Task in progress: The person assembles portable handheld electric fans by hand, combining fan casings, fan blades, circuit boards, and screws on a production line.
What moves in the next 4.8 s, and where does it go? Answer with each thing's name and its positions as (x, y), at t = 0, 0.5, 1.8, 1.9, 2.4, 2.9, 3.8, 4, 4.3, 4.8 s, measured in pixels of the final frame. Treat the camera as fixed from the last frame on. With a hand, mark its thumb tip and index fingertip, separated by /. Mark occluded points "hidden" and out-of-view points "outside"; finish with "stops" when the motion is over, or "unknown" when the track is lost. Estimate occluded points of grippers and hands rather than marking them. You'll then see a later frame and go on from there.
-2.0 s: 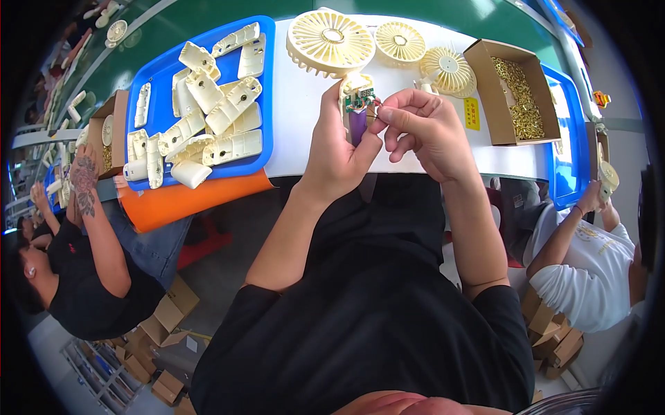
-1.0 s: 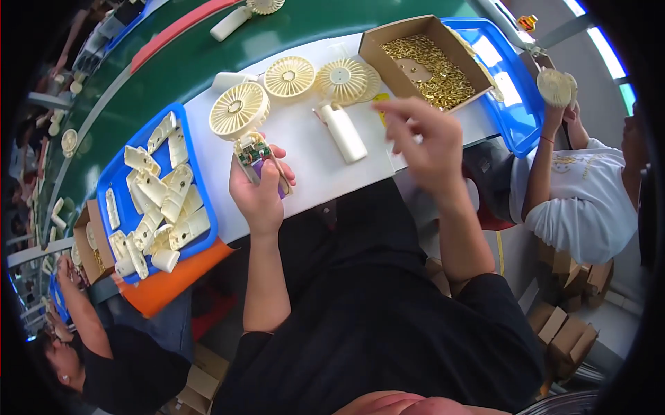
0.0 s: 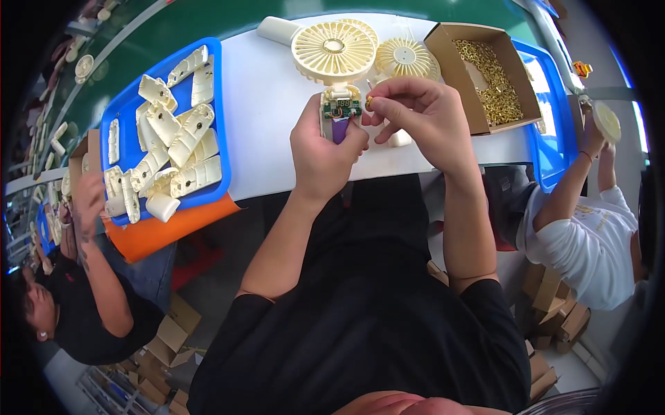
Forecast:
cream handheld fan: (339, 91) (364, 95) (382, 93) (381, 96) (375, 124) (370, 136) (371, 123) (360, 120) (345, 98) (304, 101)
cream handheld fan: (401, 71) (401, 71) (401, 71) (401, 71) (401, 71) (401, 71) (401, 71) (401, 71) (401, 71) (390, 87)
small gold metal piece: (369, 105) (379, 98) (395, 104) (395, 108) hidden hidden hidden hidden hidden hidden
small gold metal piece: hidden hidden (478, 46) (419, 68) hidden hidden (357, 110) hidden hidden hidden
left hand: (360, 123)/(353, 104) (372, 127)/(366, 105) (380, 125)/(381, 109) (380, 130)/(383, 113) (373, 157)/(370, 132) (368, 169)/(367, 143) (368, 157)/(369, 134) (362, 152)/(366, 131) (345, 141)/(352, 121) (322, 132)/(321, 111)
right hand: (379, 100)/(373, 96) (383, 101)/(380, 97) (488, 50)/(479, 44) (440, 59)/(430, 55) (372, 108)/(370, 105) (360, 118)/(365, 112) (362, 110)/(364, 101) (353, 97)/(352, 84) (444, 40)/(434, 48) (394, 111)/(408, 101)

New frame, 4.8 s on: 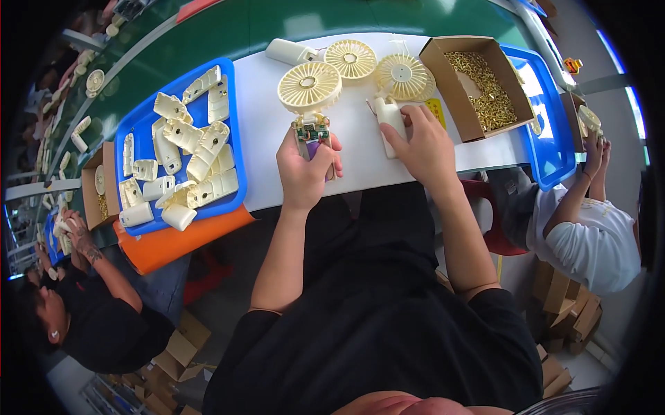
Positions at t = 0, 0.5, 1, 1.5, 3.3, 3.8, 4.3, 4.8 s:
cream handheld fan: (312, 118) (296, 119) (212, 185) (183, 185) (315, 110) (321, 109) (330, 109) (324, 102)
cream plastic handle cover: (208, 150) (208, 150) (240, 133) (283, 112) (347, 126) (347, 130) (346, 133) (338, 127)
left hand: (329, 146)/(328, 128) (315, 144)/(314, 123) (241, 203)/(231, 181) (211, 200)/(200, 179) (329, 133)/(327, 106) (336, 151)/(331, 104) (362, 163)/(339, 110) (357, 138)/(339, 104)
right hand: (394, 124)/(406, 114) (410, 133)/(421, 112) (220, 120)/(206, 107) (294, 113)/(279, 96) (340, 164)/(355, 123) (346, 166)/(360, 127) (362, 166)/(363, 127) (348, 158)/(363, 125)

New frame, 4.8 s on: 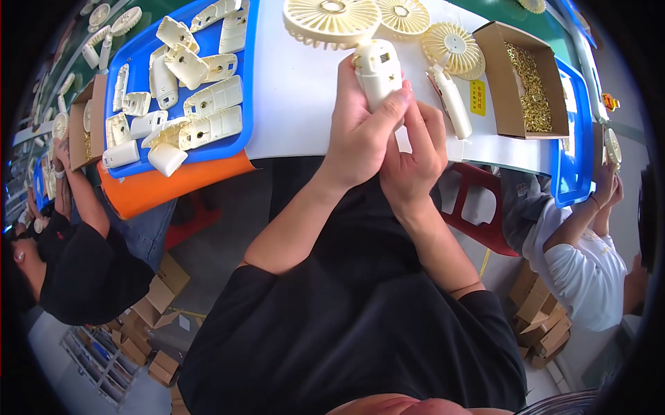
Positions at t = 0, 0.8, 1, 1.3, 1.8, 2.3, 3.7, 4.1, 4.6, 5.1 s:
cream handheld fan: (368, 50) (337, 57) (336, 55) (372, 58) (397, 88) (403, 85) (390, 108) (373, 96) (398, 96) (382, 54)
cream plastic handle cover: (382, 81) (344, 100) (343, 102) (376, 98) (401, 124) (407, 113) (374, 145) (366, 135) (387, 138) (378, 92)
left hand: (401, 99)/(384, 57) (278, 61)/(348, 79) (278, 58)/(347, 77) (328, 70)/(369, 74) (357, 50)/(395, 68) (391, 52)/(395, 43) (350, 77)/(405, 100) (323, 62)/(383, 74) (359, 60)/(409, 112) (341, 38)/(391, 57)
right hand: (380, 118)/(408, 86) (352, 140)/(384, 140) (349, 145)/(383, 147) (438, 83)/(405, 94) (454, 71)/(392, 94) (450, 64)/(401, 71) (420, 96)/(384, 105) (396, 83)/(367, 92) (442, 102)/(403, 94) (442, 80)/(403, 75)

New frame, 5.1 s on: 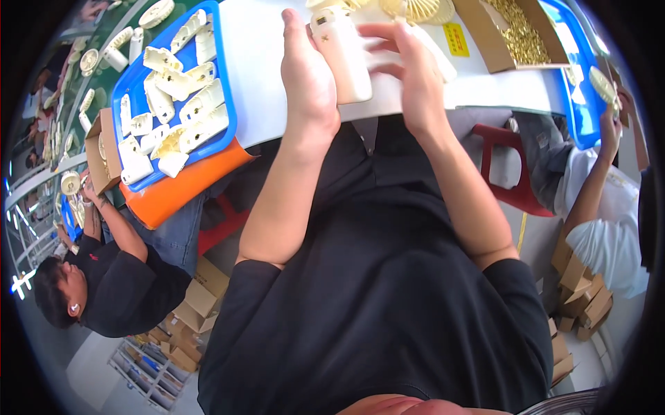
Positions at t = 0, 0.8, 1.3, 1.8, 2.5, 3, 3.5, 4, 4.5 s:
cream handheld fan: (330, 21) outside outside outside outside hidden hidden hidden hidden
cream handheld fan: (418, 23) (418, 23) (418, 23) (418, 23) (418, 23) (418, 23) (418, 23) (418, 23) (406, 31)
cream plastic handle cover: (339, 56) (349, 39) (342, 34) (360, 27) outside hidden hidden hidden hidden
left hand: (282, 19)/(344, 21) (325, 21)/(352, 11) (333, 13)/(356, 7) (315, 3)/(372, 10) outside outside outside outside outside
right hand: (397, 26)/(362, 34) (375, 37)/(346, 59) (346, 73)/(340, 60) (353, 71)/(349, 44) (358, 18)/outside unknown

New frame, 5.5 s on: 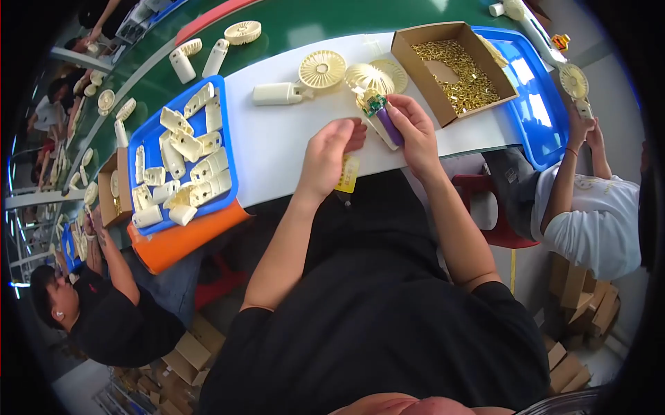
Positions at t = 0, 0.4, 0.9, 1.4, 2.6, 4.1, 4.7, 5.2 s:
cream handheld fan: (370, 99) (376, 88) (379, 35) (340, 102) (318, 128) (315, 131) (321, 133) (320, 141)
small yellow label card: (347, 174) (358, 153) (371, 127) hidden (403, 119) stops
left hand: (349, 117)/(350, 116) (368, 112)/(365, 107) (358, 143)/(365, 138) (307, 99)/(359, 89) (300, 124)/(336, 121) (296, 126)/(335, 121) (302, 130)/(339, 127) (319, 136)/(343, 133)
right hand: (391, 108)/(383, 97) (397, 94)/(388, 86) (418, 23)/(392, 22) (372, 112)/(368, 97) (348, 120)/(343, 122) (356, 129)/(350, 135) (347, 137)/(346, 148) (352, 139)/(351, 151)

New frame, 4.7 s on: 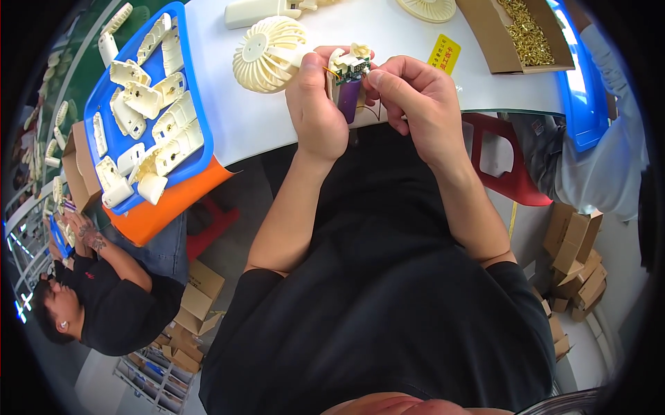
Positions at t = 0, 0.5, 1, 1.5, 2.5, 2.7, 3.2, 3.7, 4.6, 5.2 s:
cream handheld fan: (332, 62) (332, 74) (335, 69) (361, 78) (359, 93) (375, 98) (383, 96) (383, 96) (385, 111) (324, 80)
left hand: (303, 57)/(358, 53) (332, 68)/(365, 63) (310, 63)/(356, 59) (368, 81)/(384, 82) (389, 119)/(381, 118) (357, 97)/(383, 112) (373, 104)/(395, 115) (372, 108)/(385, 108) (367, 118)/(389, 112) (312, 95)/(345, 83)
right hand: (374, 71)/(370, 84) (381, 74)/(378, 91) (375, 76)/(365, 91) (410, 16)/(409, 29) outside/(367, 0) outside outside/(402, 4) (381, 12)/(389, 18) (385, 1)/(374, 19) (558, 30)/(542, 18)

